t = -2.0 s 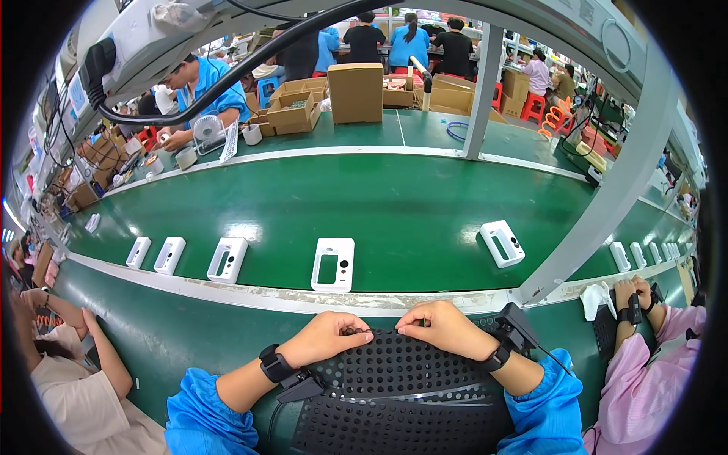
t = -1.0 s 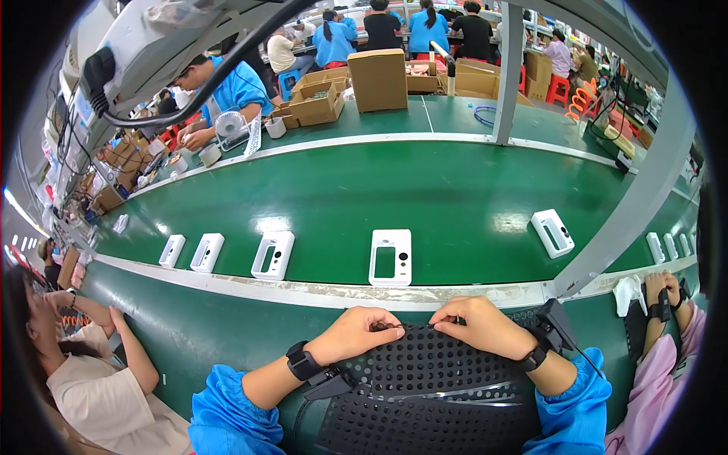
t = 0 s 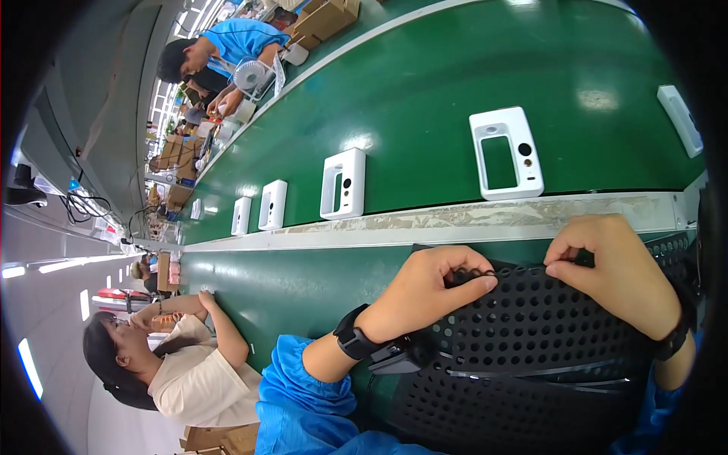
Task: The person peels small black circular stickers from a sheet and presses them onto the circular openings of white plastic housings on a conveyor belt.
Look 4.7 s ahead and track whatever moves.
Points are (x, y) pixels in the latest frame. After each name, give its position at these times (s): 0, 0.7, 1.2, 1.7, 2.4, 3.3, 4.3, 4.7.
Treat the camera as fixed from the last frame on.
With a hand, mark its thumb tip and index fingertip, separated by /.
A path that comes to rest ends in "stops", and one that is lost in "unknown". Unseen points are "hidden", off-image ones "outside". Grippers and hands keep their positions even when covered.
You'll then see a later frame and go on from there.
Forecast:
black perforated sticker sheet: (532, 318) (533, 322) (543, 326) (531, 316) (514, 316) (525, 332) (522, 340) (523, 328)
left hand: (488, 285)/(484, 278) (491, 289)/(489, 282) (501, 290)/(499, 280) (489, 282)/(486, 276) (479, 276)/(478, 268) (490, 293)/(489, 284) (490, 298)/(488, 286) (497, 292)/(497, 279)
right hand: (554, 271)/(558, 264) (558, 274)/(564, 273) (569, 268)/(570, 263) (549, 254)/(547, 247) (510, 270)/(507, 264) (523, 270)/(527, 264) (524, 275)/(526, 268) (530, 266)/(531, 259)

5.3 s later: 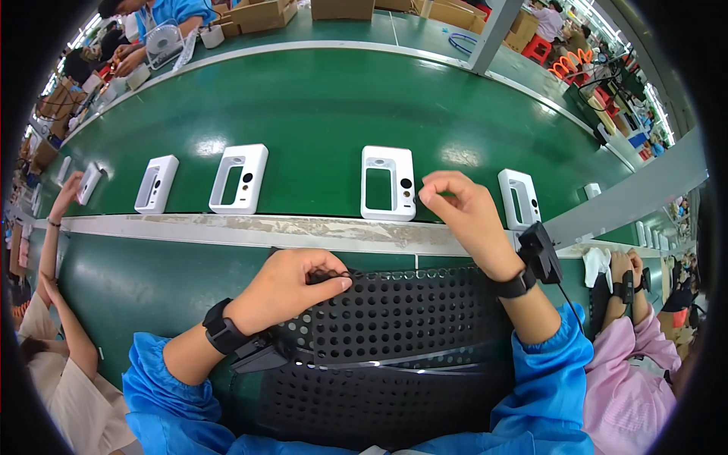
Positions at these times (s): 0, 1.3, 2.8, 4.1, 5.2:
black perforated sticker sheet: (404, 315) hidden (391, 316) (386, 324) (386, 337)
small black ring sticker: (421, 197) (445, 198) (558, 231) stops
right hand: (424, 199)/(423, 199) (451, 193)/(447, 191) (375, 274)/(374, 263) (377, 278)/(376, 269) (380, 287)/(380, 277)

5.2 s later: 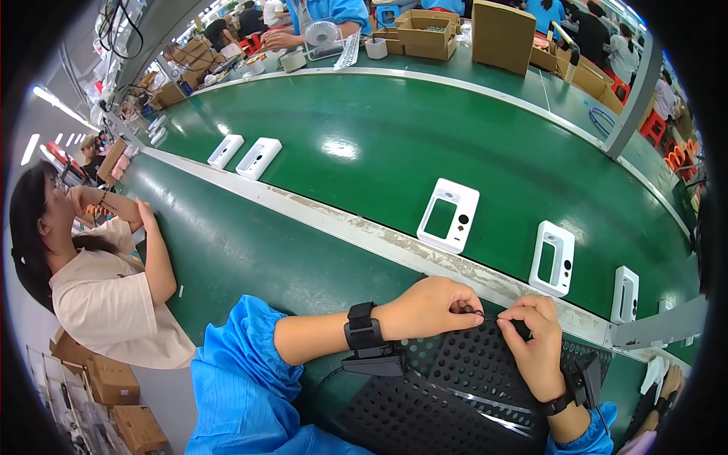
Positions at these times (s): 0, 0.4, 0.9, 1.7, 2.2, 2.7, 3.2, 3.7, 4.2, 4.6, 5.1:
black perforated sticker sheet: (491, 366) (488, 363) (492, 358) (500, 351) (492, 348) (493, 348) (493, 349) (489, 349) (488, 352) (488, 360) (488, 363)
small black ring sticker: (494, 320) (496, 319) (504, 308) (533, 260) (510, 265) (521, 265) (610, 306) stops
left hand: (480, 321)/(473, 316) (479, 323)/(473, 318) (479, 318)/(478, 312) (472, 314)/(469, 312) (466, 315)/(462, 310) (468, 315)/(464, 311) (468, 315)/(465, 311) (467, 314)/(472, 303) (466, 311)/(471, 301) (474, 318)/(476, 308) (475, 319)/(474, 311)
right hand: (501, 325)/(506, 316) (502, 324)/(506, 316) (504, 322)/(508, 315) (525, 255)/(524, 255) (521, 248)/(519, 247) (532, 252)/(532, 252) (549, 258)/(546, 248) (491, 320)/(494, 302) (492, 309)/(495, 305) (497, 316)/(501, 312) (497, 318)/(501, 314)

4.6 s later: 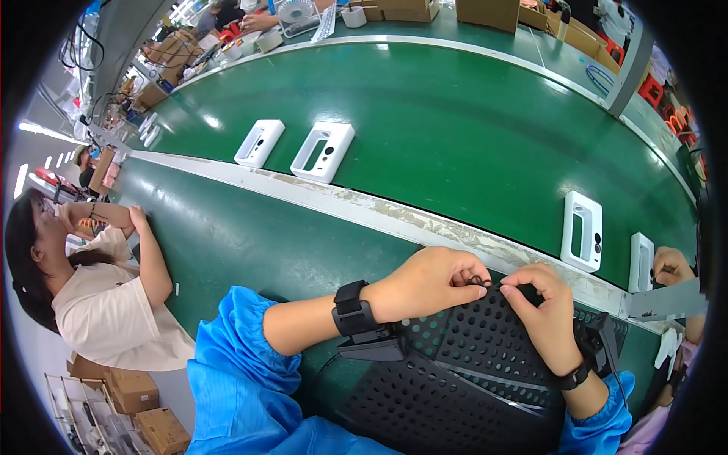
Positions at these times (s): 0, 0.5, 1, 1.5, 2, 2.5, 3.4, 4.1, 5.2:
black perforated sticker sheet: (500, 339) (501, 342) (502, 347) (504, 346) (505, 341) (502, 340) (517, 327) (515, 323) (505, 342)
left hand: (483, 293)/(485, 281) (484, 295)/(482, 284) (486, 296)/(485, 285) (490, 296)/(490, 287) (486, 294)/(485, 286) (483, 292)/(484, 281) (483, 277)/(483, 269) (478, 278)/(480, 272) unknown

